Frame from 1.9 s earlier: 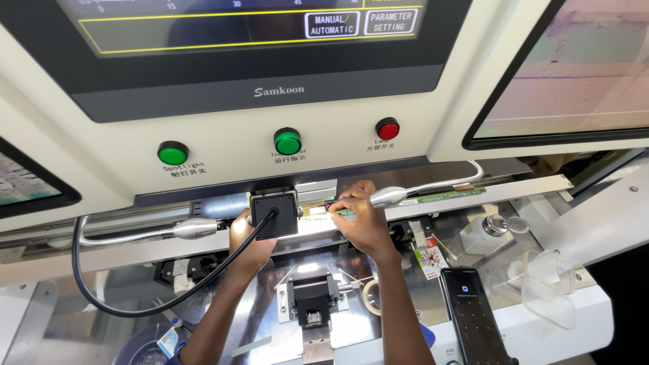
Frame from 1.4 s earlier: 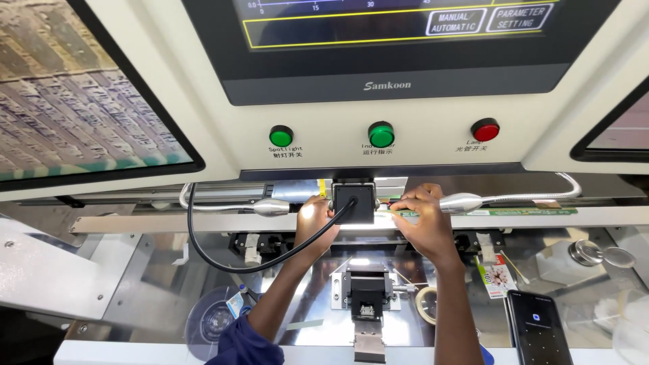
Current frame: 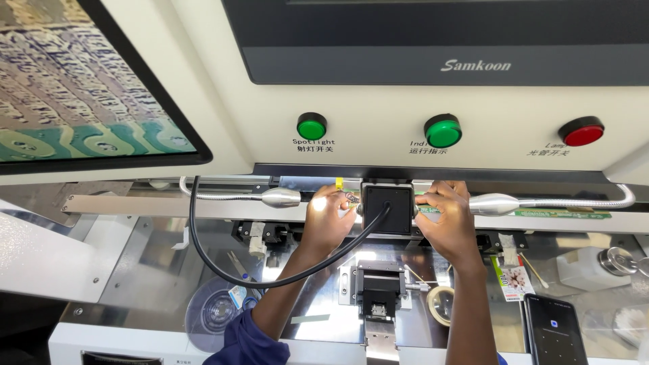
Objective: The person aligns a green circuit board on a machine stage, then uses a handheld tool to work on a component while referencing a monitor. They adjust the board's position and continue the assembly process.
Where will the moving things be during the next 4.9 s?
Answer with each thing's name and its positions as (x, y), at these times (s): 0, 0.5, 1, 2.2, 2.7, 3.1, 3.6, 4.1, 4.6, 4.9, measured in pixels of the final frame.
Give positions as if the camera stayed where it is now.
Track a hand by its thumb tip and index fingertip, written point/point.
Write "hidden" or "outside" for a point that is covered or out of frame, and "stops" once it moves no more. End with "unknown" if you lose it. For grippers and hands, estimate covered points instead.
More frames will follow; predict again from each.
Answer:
left hand: (350, 211)/(339, 214) (350, 209)/(340, 215) (314, 192)/(300, 176) (312, 196)/(298, 176) (312, 196)/(297, 174) (312, 196)/(298, 174) (312, 195)/(299, 175) (287, 191)/(286, 168) (282, 196)/(288, 170) (282, 196)/(289, 170)
right hand: (422, 215)/(416, 209) (418, 210)/(415, 203) (427, 195)/(427, 193) (427, 193)/(425, 191) (426, 193)/(425, 192) (426, 193)/(425, 191) (427, 193)/(425, 189) stops

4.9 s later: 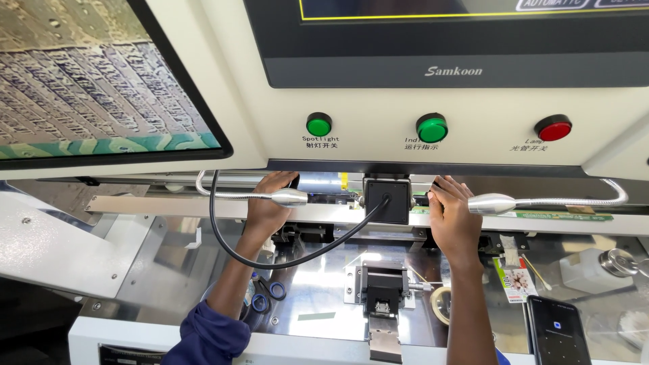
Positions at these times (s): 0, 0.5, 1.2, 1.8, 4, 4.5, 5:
long green circuit board: (516, 214) (516, 214) (516, 214) (517, 214) (501, 215) stops
silver gooseneck spotlight: (492, 204) (492, 204) (492, 204) (492, 204) (512, 201) (525, 194) (523, 197)
right hand: (430, 194)/(430, 187) (430, 194)/(430, 186) (424, 196)/(430, 188) (407, 217)/(427, 191) (561, 203)/(525, 198) (491, 182)/(492, 175) (461, 173)/(452, 176)

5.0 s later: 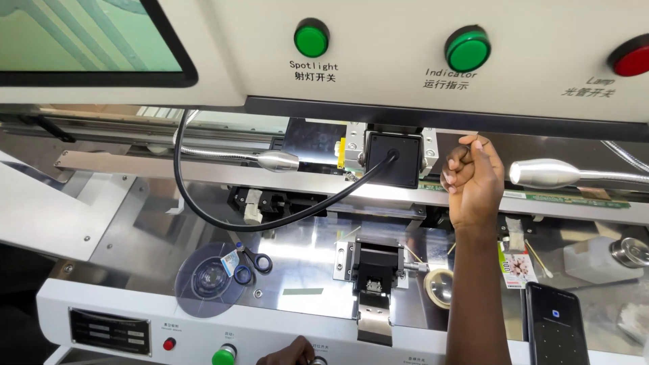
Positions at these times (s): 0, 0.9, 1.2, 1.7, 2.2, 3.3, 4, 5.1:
left hand: (311, 355)/(310, 364) outside/(313, 359) outside/(312, 358) outside/(312, 358) outside/(311, 357) (320, 168)/(323, 147) (318, 347)/(312, 348) (337, 160)/(352, 136)
right hand: (474, 144)/(464, 146) (464, 141)/(450, 145) stops

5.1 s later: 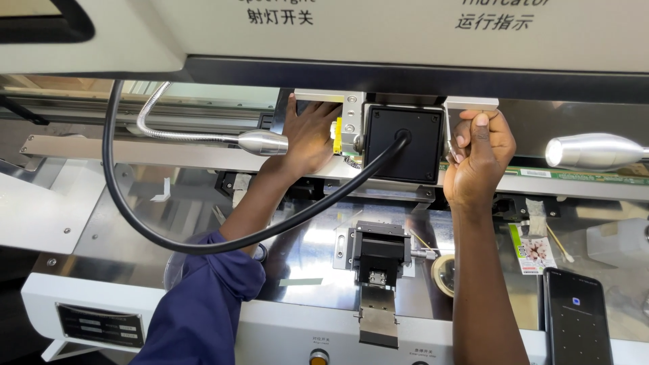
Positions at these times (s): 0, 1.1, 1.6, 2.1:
left hand: (332, 139)/(348, 111) (337, 140)/(349, 108) (334, 151)/(336, 120) (321, 351)/(320, 350)

